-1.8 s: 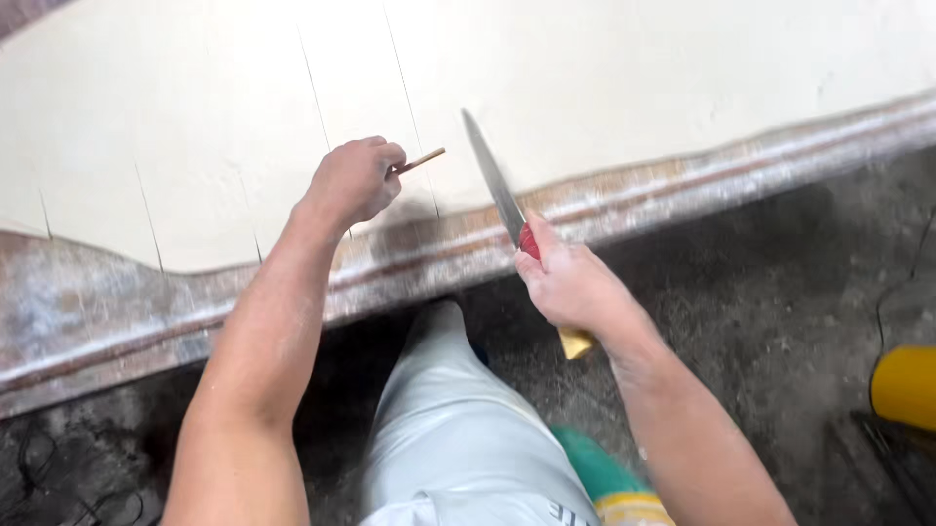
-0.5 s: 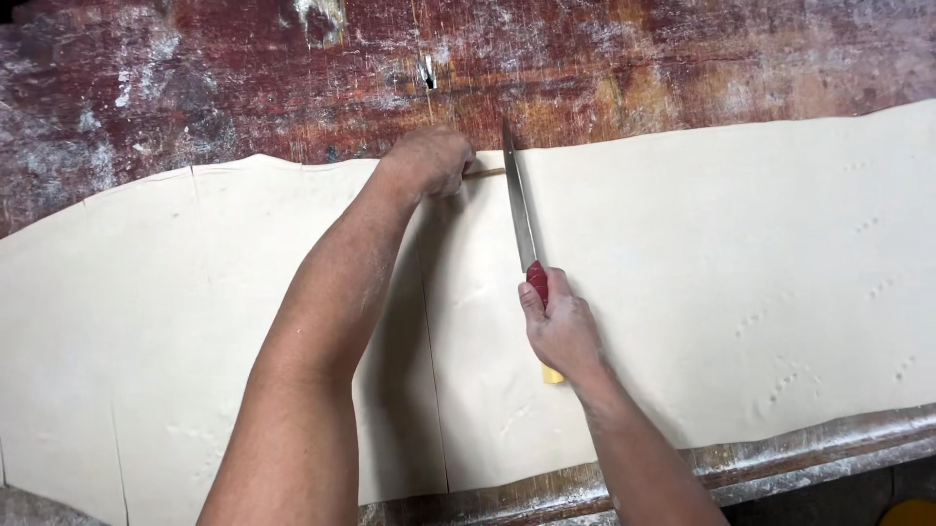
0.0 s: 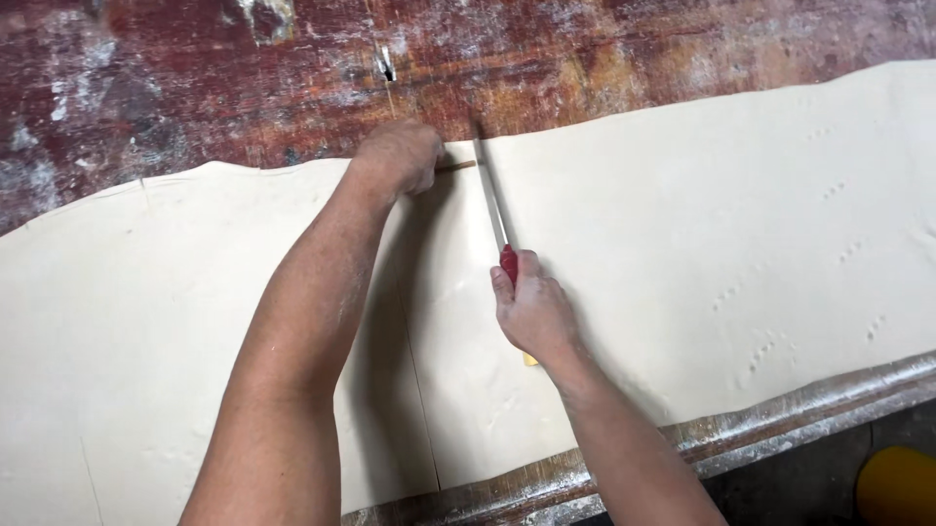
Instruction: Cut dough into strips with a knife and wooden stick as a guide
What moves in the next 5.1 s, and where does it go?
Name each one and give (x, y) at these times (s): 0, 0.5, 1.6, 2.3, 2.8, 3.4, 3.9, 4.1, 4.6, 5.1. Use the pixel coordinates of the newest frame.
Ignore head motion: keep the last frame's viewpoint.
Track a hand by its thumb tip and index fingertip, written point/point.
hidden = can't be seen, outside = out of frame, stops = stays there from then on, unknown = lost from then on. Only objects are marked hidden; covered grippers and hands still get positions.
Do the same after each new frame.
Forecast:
long knife with red and yellow handle: (503, 241) (494, 221) (543, 465) outside (644, 485) (601, 239) (595, 220) (594, 217) (587, 198) (598, 229)
thin wooden stick: (449, 168) (452, 169) (495, 386) (522, 505) (546, 374) (534, 146) (535, 154) (535, 156) stops
left hand: (419, 174)/(428, 171) (421, 178)/(425, 176) (467, 394)/(467, 393) (500, 521)/(499, 517) (524, 390)/(528, 385) (505, 156)/(515, 158) (506, 169)/(518, 167) (498, 158)/(510, 172) (507, 168)/(511, 167) (511, 169)/(512, 165)
right hand: (496, 268)/(512, 264) (486, 246)/(504, 246) (539, 507)/(547, 484) outside outside/(640, 485) (598, 266)/(606, 257) (592, 248)/(603, 208) (592, 244)/(600, 190) (590, 224)/(588, 178) (600, 265)/(595, 214)

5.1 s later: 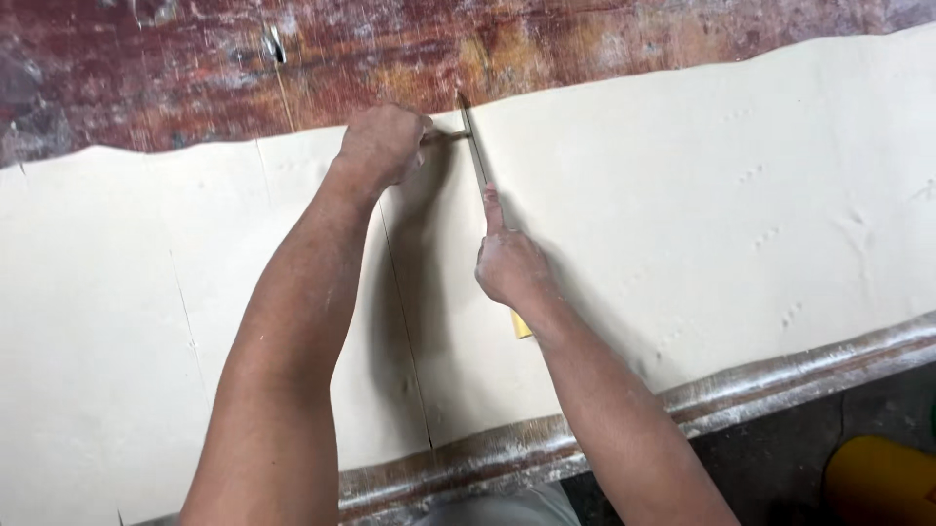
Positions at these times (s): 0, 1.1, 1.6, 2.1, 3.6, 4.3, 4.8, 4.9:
long knife with red and yellow handle: (491, 207) outside (603, 412) (600, 198) (570, 154) (594, 246) (635, 413) (642, 445)
thin wooden stick: (443, 136) (511, 390) (508, 274) (539, 104) (523, 114) (536, 157) (570, 324) (573, 350)
left hand: (410, 146)/(414, 142) (493, 407)/(492, 402) (484, 290)/(490, 282) (512, 118)/(524, 118) (496, 121)/(501, 125) (508, 168)/(511, 164) (548, 335)/(545, 328) (551, 362)/(548, 355)
right hand: (491, 244)/(493, 192) outside (599, 440)/(607, 374) (594, 222)/(611, 167) (569, 177)/(568, 131) (595, 276)/(592, 229) (634, 455)/(625, 390) (641, 491)/(631, 423)

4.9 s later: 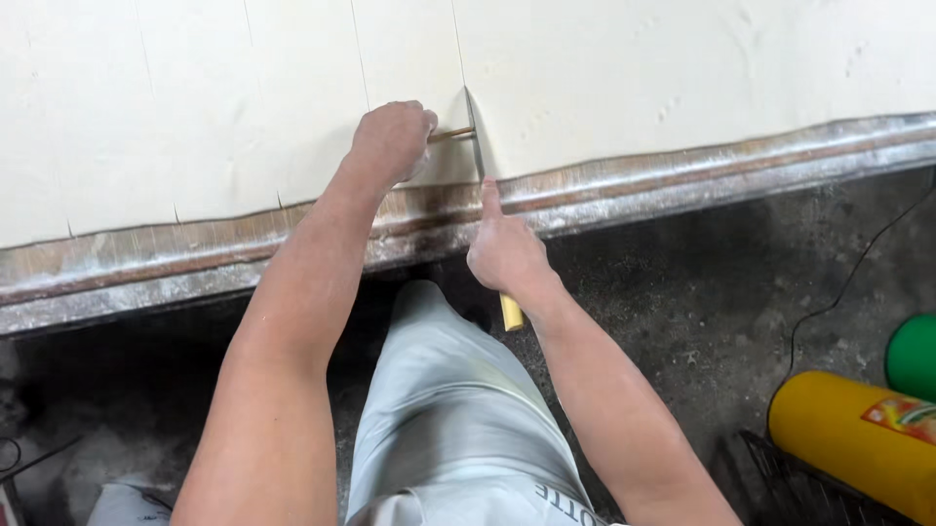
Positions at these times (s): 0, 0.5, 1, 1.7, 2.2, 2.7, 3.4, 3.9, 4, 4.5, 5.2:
long knife with red and yellow handle: (490, 202) (524, 288) (584, 85) outside outside outside (556, 33) (590, 198) (602, 222) (629, 264) (691, 22)
thin wooden stick: (445, 134) (453, 156) (486, 3) outside outside outside outside (528, 122) (534, 134) (550, 169) outside
left hand: (420, 143)/(420, 141) (424, 167)/(429, 169) (457, 8)/(463, 16) outside outside outside outside (500, 127)/(501, 129) (506, 142)/(507, 144) (533, 173)/(529, 180) outside
right hand: (481, 242)/(485, 187) (528, 315)/(522, 263) (578, 98)/(581, 55) outside outside outside (550, 58)/(554, 22) (589, 225)/(584, 182) (602, 250)/(595, 206) (639, 280)/(617, 236) (689, 26)/outside

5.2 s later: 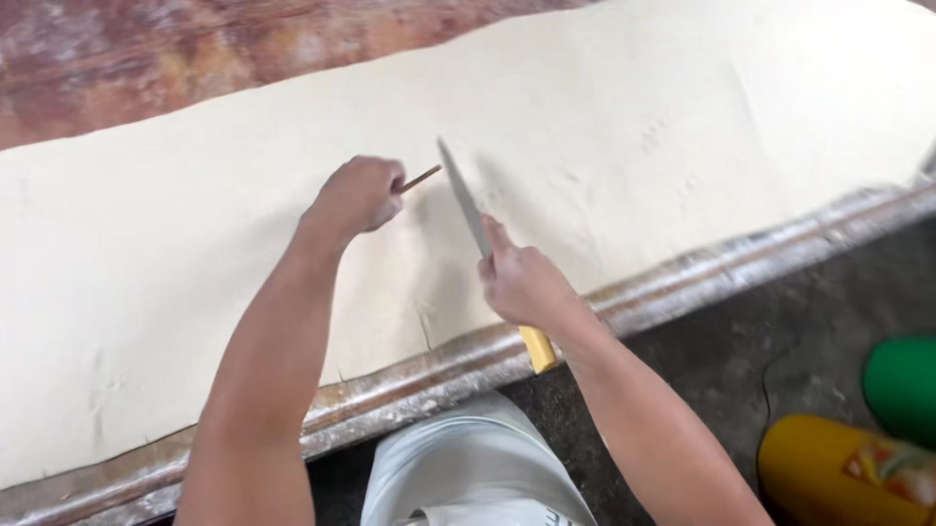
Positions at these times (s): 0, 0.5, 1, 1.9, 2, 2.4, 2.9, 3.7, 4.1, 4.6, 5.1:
long knife with red and yellow handle: (490, 253) (464, 132) (466, 129) (447, 104) (449, 106) (473, 178) (507, 294) (577, 418) (604, 268) (543, 106) (541, 96)
thin wooden stick: (414, 181) (409, 69) (411, 85) (413, 86) (413, 85) (414, 92) (454, 234) (506, 299) (499, 177) (485, 43) (487, 65)
left hand: (392, 197)/(394, 201) (378, 76)/(391, 87) (381, 92)/(393, 96) (389, 93)/(394, 95) (388, 92)/(394, 94) (387, 104)/(393, 105) (424, 245)/(428, 248) (477, 313)/(484, 319) (478, 193)/(481, 193) (457, 55)/(463, 61) (458, 74)/(469, 79)
right hand: (481, 268)/(478, 223) (457, 148)/(464, 110) (459, 148)/(467, 109) (447, 123)/(448, 86) (448, 125)/(449, 90) (473, 201)/(473, 166) (509, 322)/(507, 278) (595, 445)/(575, 396) (605, 281)/(591, 239) (537, 124)/(544, 87) (537, 118)/(543, 81)

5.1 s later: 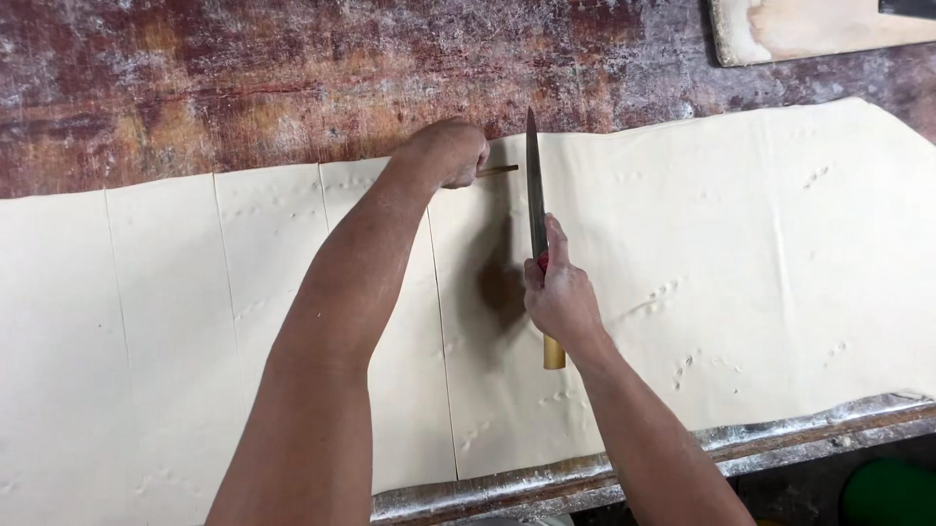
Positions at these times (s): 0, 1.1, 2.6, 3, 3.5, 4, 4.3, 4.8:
long knife with red and yellow handle: (540, 238) (527, 219) outside outside outside outside outside (661, 470)
thin wooden stick: (491, 171) (490, 180) (542, 472) (569, 494) (567, 468) (555, 451) (556, 375) (583, 347)
left hand: (457, 176)/(468, 183) (462, 182)/(467, 184) (535, 485)/(538, 466) (562, 508)/(572, 482) (559, 482)/(565, 462) (542, 464)/(547, 458) (538, 399)/(544, 392) (581, 365)/(591, 359)
right hand: (530, 266)/(546, 218) (523, 241)/(532, 196) outside outside outside outside outside outside/(676, 490)

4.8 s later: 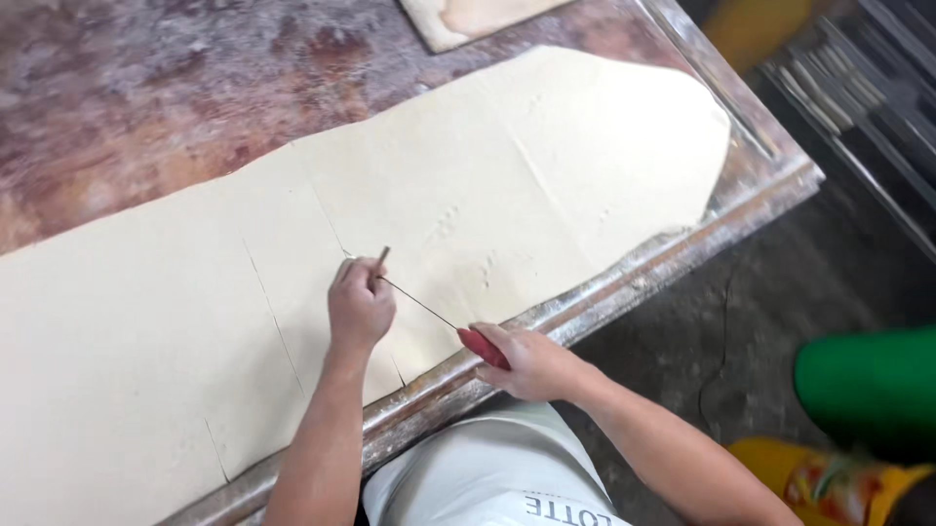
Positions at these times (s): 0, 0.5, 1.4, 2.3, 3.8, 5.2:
long knife with red and yellow handle: (450, 326) (485, 299) (488, 277) stops
thin wooden stick: (377, 266) (410, 311) (450, 354) (446, 356) (440, 350) (437, 348)
left hand: (383, 282)/(388, 274) (419, 321)/(413, 308) (441, 359)/(436, 343) (437, 356)/(427, 344) (427, 357)/(415, 347) (431, 353)/(421, 338)
right hand: (483, 385)/(478, 342) (513, 340)/(519, 315) (514, 325)/(517, 304) (507, 320)/(510, 304) (506, 326)/(509, 305) (508, 313)/(510, 302)

